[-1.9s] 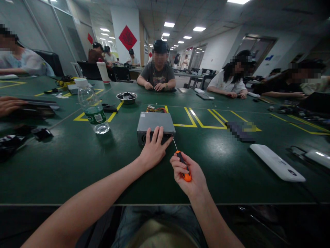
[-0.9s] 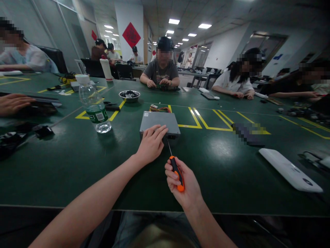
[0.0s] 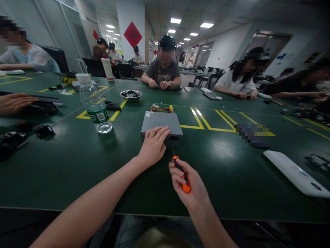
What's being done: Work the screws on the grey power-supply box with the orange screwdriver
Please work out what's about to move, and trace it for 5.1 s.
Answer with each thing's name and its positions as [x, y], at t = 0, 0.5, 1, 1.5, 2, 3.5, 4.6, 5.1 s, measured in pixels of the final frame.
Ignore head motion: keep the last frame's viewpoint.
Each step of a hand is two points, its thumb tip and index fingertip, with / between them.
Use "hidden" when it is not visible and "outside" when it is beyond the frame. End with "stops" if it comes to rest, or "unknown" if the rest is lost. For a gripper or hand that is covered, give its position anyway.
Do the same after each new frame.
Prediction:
orange and black screwdriver: [178, 166] [175, 166] [173, 166] [174, 167] [173, 168] [172, 164] [187, 167] [186, 165]
left hand: [163, 143]/[171, 131] [166, 139]/[171, 132] [166, 138]/[171, 132] stops
right hand: [177, 160]/[176, 159] [175, 160]/[171, 158] [174, 159]/[168, 157] [175, 160]/[168, 158] [174, 160]/[168, 159] [173, 156]/[167, 157] [186, 160]/[182, 160] [185, 158]/[181, 159]

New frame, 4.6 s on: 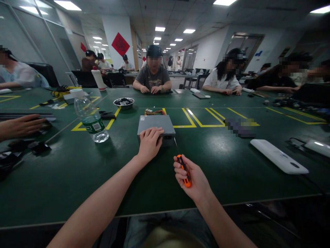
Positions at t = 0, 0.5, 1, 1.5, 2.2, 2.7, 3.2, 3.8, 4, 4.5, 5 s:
orange and black screwdriver: [181, 163] [180, 162] [179, 161] [181, 162] [180, 162] [183, 161] [183, 161] [181, 161] [181, 161] [182, 164] [173, 163]
left hand: [161, 138]/[165, 133] [161, 138]/[165, 133] [161, 140]/[165, 132] [161, 141]/[165, 132] [162, 146]/[171, 138] [163, 148]/[173, 138] [163, 148]/[173, 138] [163, 148]/[172, 138] [163, 148]/[172, 138] [162, 148]/[172, 139] [158, 142]/[163, 131]
right hand: [181, 157]/[176, 158] [179, 156]/[176, 157] [178, 157]/[176, 157] [180, 157]/[179, 157] [179, 157]/[176, 158] [182, 156]/[179, 156] [182, 155]/[178, 155] [180, 155]/[177, 155] [181, 155]/[178, 155] [181, 158]/[178, 161] [172, 156]/[167, 159]

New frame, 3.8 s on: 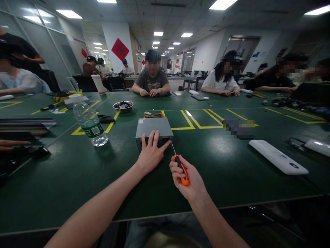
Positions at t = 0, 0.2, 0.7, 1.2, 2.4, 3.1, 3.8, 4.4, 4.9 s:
orange and black screwdriver: [179, 163] [179, 164] [180, 166] [170, 165] [170, 163] [168, 165] [168, 165] [167, 165] [165, 166]
left hand: [162, 151]/[170, 140] [162, 151]/[170, 141] [160, 151]/[170, 141] [156, 144]/[161, 134] [156, 145]/[161, 134] [157, 145]/[162, 133] [157, 145]/[162, 133] [158, 142]/[162, 134] [159, 140]/[161, 135]
right hand: [178, 157]/[175, 157] [178, 157]/[176, 158] [179, 160]/[176, 163] [169, 158]/[165, 162] [167, 155]/[164, 160] [164, 157]/[165, 164] [167, 156]/[164, 164] [165, 157]/[161, 163] [163, 159]/[162, 163]

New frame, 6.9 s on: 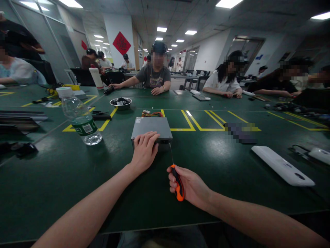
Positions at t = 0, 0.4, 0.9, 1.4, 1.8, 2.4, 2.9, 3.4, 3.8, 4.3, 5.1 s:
left hand: [156, 144]/[159, 137] [156, 150]/[165, 143] [156, 152]/[166, 143] [155, 153]/[166, 144] [155, 153]/[165, 145] [155, 154]/[165, 144] [155, 154]/[164, 144] [154, 154]/[165, 144] [154, 153]/[165, 144] [156, 154]/[165, 144] [159, 155]/[169, 144]
right hand: [173, 166]/[169, 170] [173, 165]/[168, 169] [174, 165]/[170, 167] [178, 163]/[171, 161] [178, 167]/[173, 164] [176, 166]/[173, 165] [177, 165]/[173, 164] [178, 166]/[175, 165] [178, 165]/[175, 163] [176, 166]/[172, 163] [177, 163]/[175, 163]

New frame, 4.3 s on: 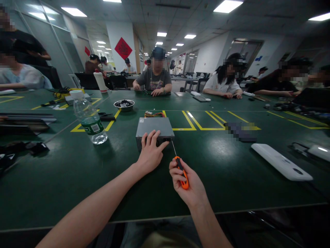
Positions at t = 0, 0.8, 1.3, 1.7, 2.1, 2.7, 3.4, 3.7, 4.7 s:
orange and black screwdriver: [179, 165] [181, 163] [182, 163] [179, 168] [171, 166] [171, 164] [168, 165] [169, 165] [176, 155]
right hand: [179, 162]/[175, 159] [180, 158]/[178, 158] [180, 158]/[180, 157] [177, 163]/[175, 163] [170, 161]/[168, 161] [170, 158]/[167, 159] [169, 161]/[163, 159] [168, 160]/[165, 160] [175, 170]/[172, 169]

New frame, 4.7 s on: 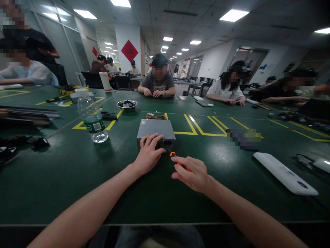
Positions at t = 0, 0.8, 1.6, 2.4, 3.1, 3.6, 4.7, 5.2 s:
orange and black screwdriver: [176, 159] [170, 165] [170, 165] [171, 168] [176, 163] [177, 163] [178, 162] [194, 162]
left hand: [159, 152]/[165, 152] [158, 152]/[162, 154] [156, 145]/[163, 136] [160, 145]/[164, 138] [160, 144]/[164, 138] [160, 144]/[164, 138] [160, 143]/[163, 139] [159, 146]/[166, 140]
right hand: [174, 174]/[172, 174] [170, 178]/[163, 176] [168, 176]/[167, 174] [169, 180]/[165, 175] [174, 174]/[171, 171] [175, 173]/[173, 172] [179, 171]/[172, 169] [193, 166]/[189, 168]

